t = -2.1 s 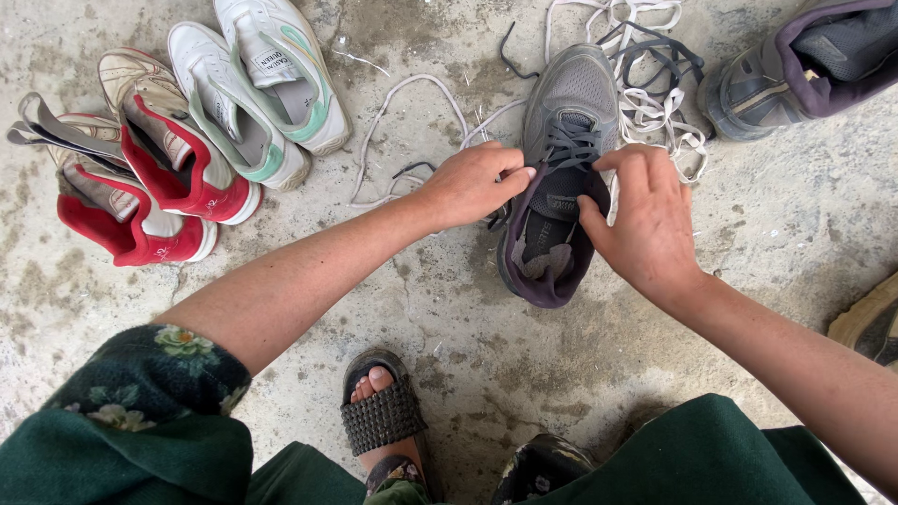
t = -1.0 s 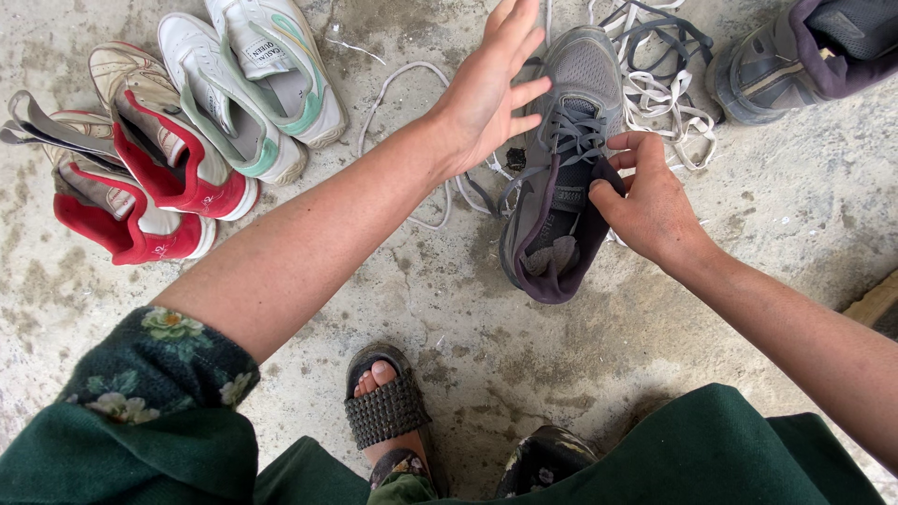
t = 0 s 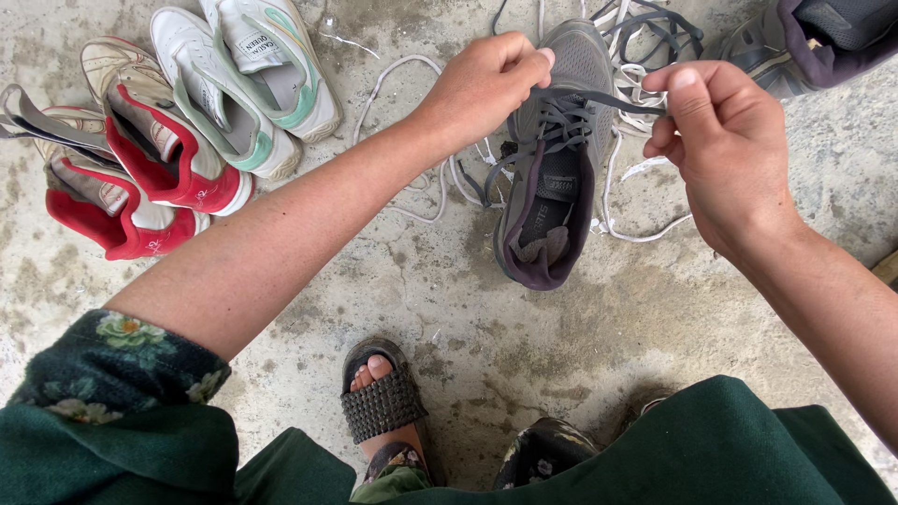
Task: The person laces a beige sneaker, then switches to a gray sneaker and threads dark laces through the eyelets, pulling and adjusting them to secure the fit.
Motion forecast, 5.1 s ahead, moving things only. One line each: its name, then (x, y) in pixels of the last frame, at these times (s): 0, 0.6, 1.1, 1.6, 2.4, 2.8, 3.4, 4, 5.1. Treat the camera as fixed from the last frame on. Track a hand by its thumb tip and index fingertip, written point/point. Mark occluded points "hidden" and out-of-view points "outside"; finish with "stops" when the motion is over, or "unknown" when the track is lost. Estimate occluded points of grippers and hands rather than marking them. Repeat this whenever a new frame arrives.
gray sneaker with purple lining: (556, 161) (556, 161) (566, 170) (567, 130) (562, 119) (556, 123) (553, 152) (551, 158) (555, 145)
dark gray shoelace: (568, 109) (604, 123) (571, 124) (567, 118) (562, 115) (562, 116) (584, 145) (558, 136) (583, 118)
left hand: (547, 61)/(534, 93) (607, 118)/(586, 142) (570, 156)/(567, 165) (573, 160)/(563, 160) (579, 165)/(569, 165) (581, 161)/(574, 161) (524, 155)/(531, 106) (532, 162)/(508, 138) (506, 161)/(502, 144)
right hand: (676, 77)/(650, 87) (623, 116)/(630, 105) (601, 178)/(607, 160) (597, 172)/(600, 171) (597, 163)/(596, 169) (604, 152)/(593, 157) (787, 118)/(785, 118) (628, 148)/(626, 128) (704, 43)/(690, 72)

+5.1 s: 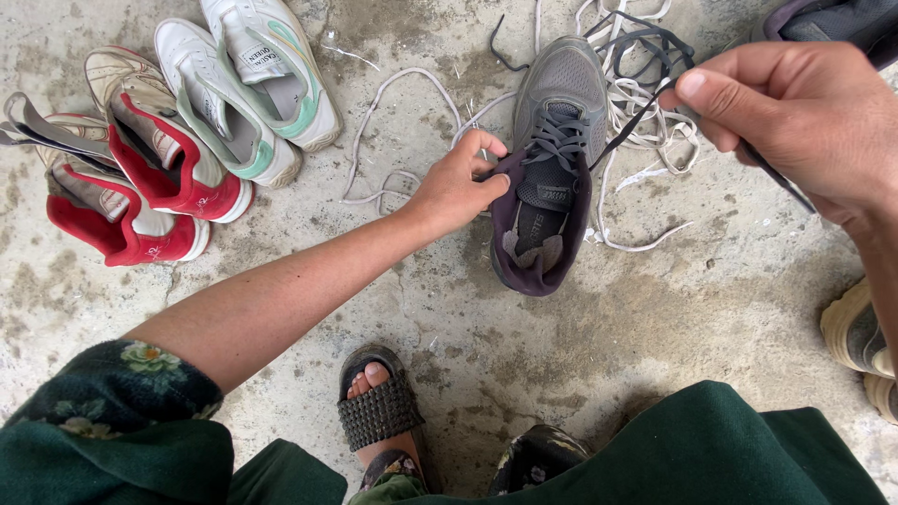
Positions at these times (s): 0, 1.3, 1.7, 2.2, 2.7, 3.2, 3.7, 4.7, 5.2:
dark gray shoelace: (578, 146) (565, 151) (569, 153) (565, 152) (565, 147) (564, 143) (551, 150) (558, 157) (552, 135)
left hand: (503, 182)/(500, 165) (528, 178)/(507, 181) (504, 180)/(501, 159) (516, 186)/(516, 186) (522, 194)/(524, 188) (519, 190)/(527, 187) (493, 171)/(491, 173) (510, 135)/(511, 170) (560, 58)/(573, 59)
right hand: (690, 81)/(677, 106) (627, 127)/(614, 146) outside/(765, 24) (611, 115)/(614, 118) (565, 196)/(572, 202) (556, 196)/(565, 203) (585, 202)/(569, 161) (592, 211)/(617, 165) (604, 152)/(619, 139)

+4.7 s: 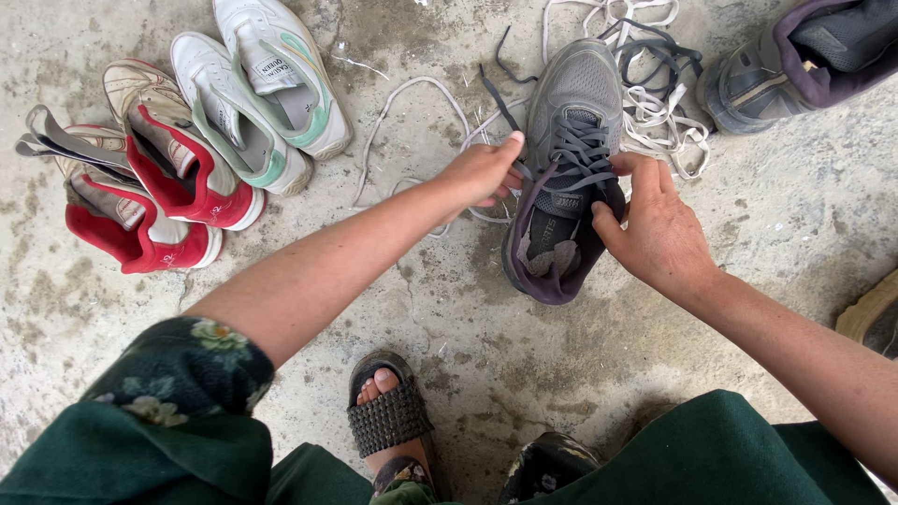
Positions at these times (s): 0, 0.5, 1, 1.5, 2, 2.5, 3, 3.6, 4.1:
dark gray shoelace: (564, 157) (558, 135) (597, 131) (562, 140) (562, 140) (560, 144) (563, 145) (564, 151) (567, 155)
left hand: (516, 136)/(517, 171) (565, 59)/(579, 59) (633, 80)/(631, 102) (488, 156)/(451, 150) (455, 173)/(470, 169) (517, 185)/(522, 180) (520, 179)/(519, 139) (516, 195)/(528, 132) (519, 201)/(516, 141)
right hand: (600, 212)/(625, 165) (610, 153)/(626, 139) (692, 58)/(684, 98) (735, 36)/(720, 79) (696, 63)/(693, 81) (558, 197)/(571, 171) (601, 155)/(598, 151) (601, 194)/(615, 174) (596, 201)/(616, 184)

